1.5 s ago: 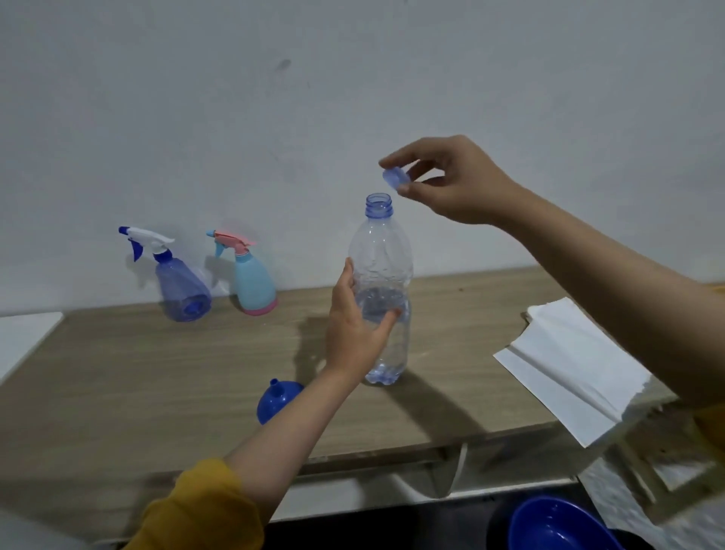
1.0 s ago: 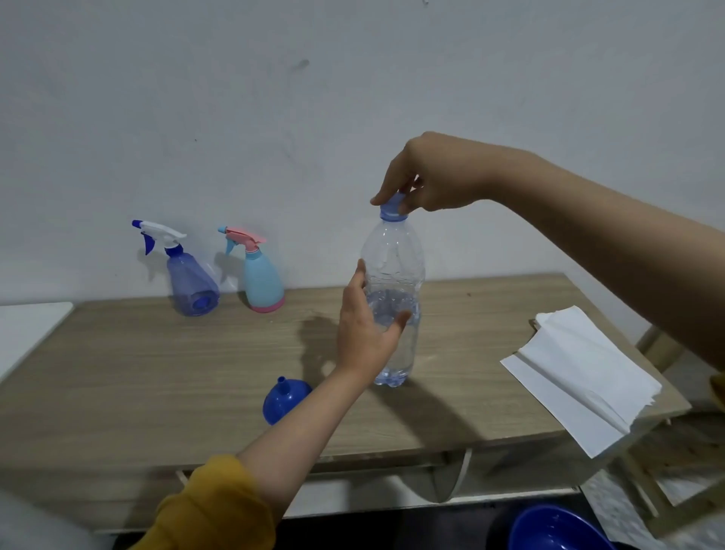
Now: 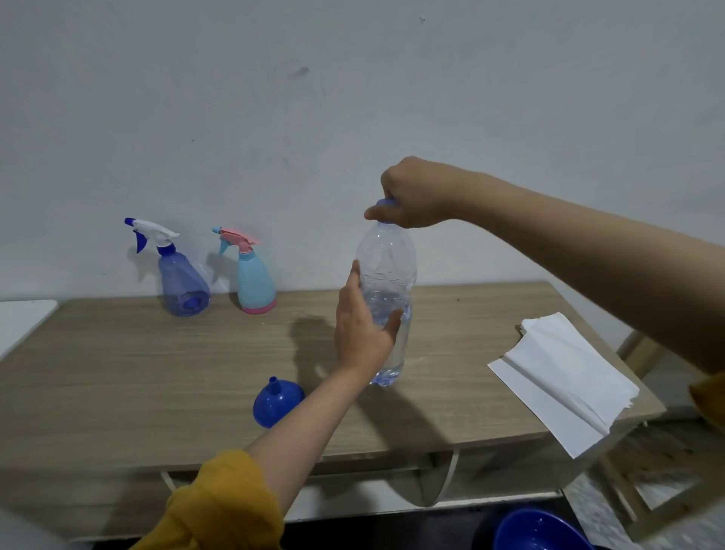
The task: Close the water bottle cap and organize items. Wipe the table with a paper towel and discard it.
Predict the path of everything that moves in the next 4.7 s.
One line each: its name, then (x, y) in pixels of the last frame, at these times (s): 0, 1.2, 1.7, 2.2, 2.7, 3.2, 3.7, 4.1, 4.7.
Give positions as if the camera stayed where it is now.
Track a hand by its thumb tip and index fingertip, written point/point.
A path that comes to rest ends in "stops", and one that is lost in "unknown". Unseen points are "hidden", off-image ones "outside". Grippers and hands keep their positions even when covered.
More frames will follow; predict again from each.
light blue bottle cap: (386, 206) (387, 210) (385, 187) (371, 163) stops
clear plastic water bottle: (386, 291) (383, 289) (381, 271) (369, 232) stops
blue funnel: (278, 403) (283, 399) (301, 339) (310, 292) (311, 297) stops
white paper towel sheet: (565, 379) (565, 379) (565, 379) (565, 379) (565, 379) (565, 379) (573, 343) (580, 353) (600, 349)
left hand: (404, 308)/(354, 262) (293, 411)/(279, 371) (308, 348)/(298, 324) (314, 298)/(307, 280) (318, 304)/(304, 277) (360, 309)/(337, 283) (452, 384)/(438, 359) (467, 387)/(462, 364) (497, 364)/(504, 367)
right hand: (369, 209)/(410, 211) (360, 288)/(406, 214) (361, 264)/(402, 200) (353, 226)/(385, 179) (350, 224)/(380, 176) (406, 286)/(414, 267) (511, 382)/(513, 377) (531, 396)/(530, 408) (541, 408)/(542, 413)

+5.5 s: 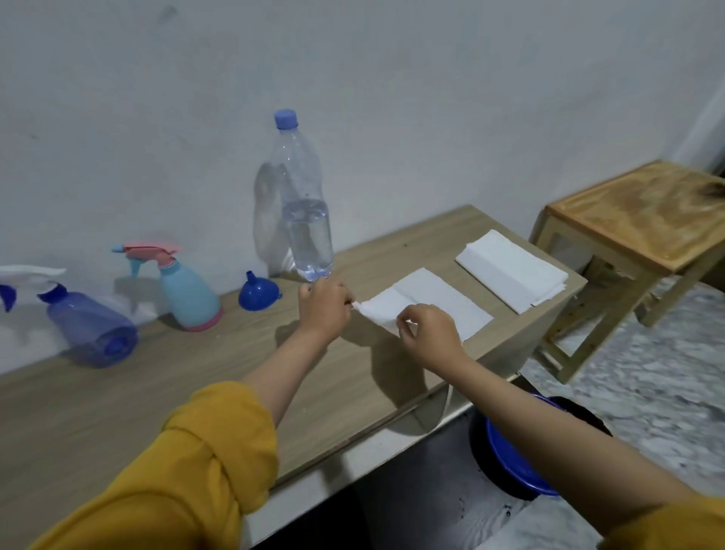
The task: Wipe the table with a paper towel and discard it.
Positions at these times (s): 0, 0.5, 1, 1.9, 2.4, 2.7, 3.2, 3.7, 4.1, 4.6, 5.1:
white paper towel sheet: (426, 304) (406, 324) (411, 329) (174, 349) (67, 428) (53, 464) (70, 462) (131, 421) (205, 387) (246, 413) (306, 360)
left hand: (345, 300)/(355, 297) (335, 324)/(345, 315) (338, 329)/(357, 331) (60, 380)/(88, 369) outside outside outside (71, 439)/(57, 413) (161, 397)/(148, 371) (218, 424)/(199, 397) (295, 361)/(277, 339)
right hand: (402, 319)/(400, 320) (383, 344)/(387, 341) (391, 356)/(387, 364) (123, 391)/(112, 390) outside outside outside (92, 426)/(100, 386) (181, 387)/(187, 352) (237, 412)/(238, 374) (311, 355)/(305, 326)

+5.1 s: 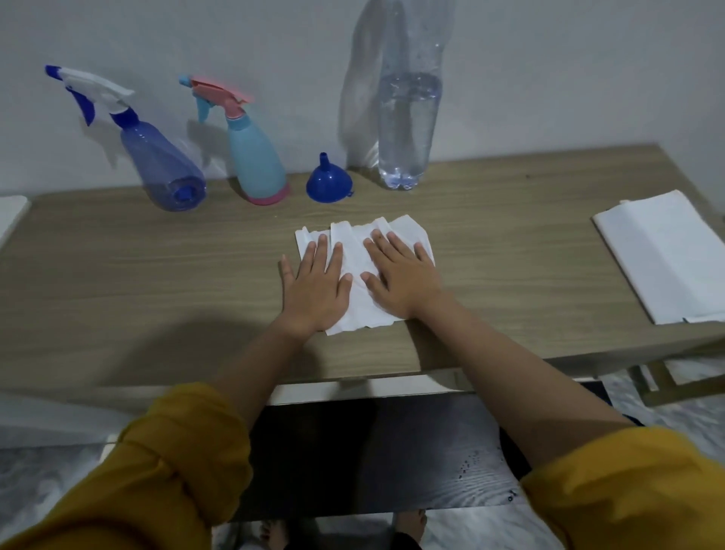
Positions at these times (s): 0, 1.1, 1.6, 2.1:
white paper towel sheet: (362, 272) (525, 356) outside outside
left hand: (347, 271)/(337, 240) (508, 385)/(521, 352) outside outside
right hand: (366, 271)/(370, 236) (540, 368)/(528, 354) outside outside

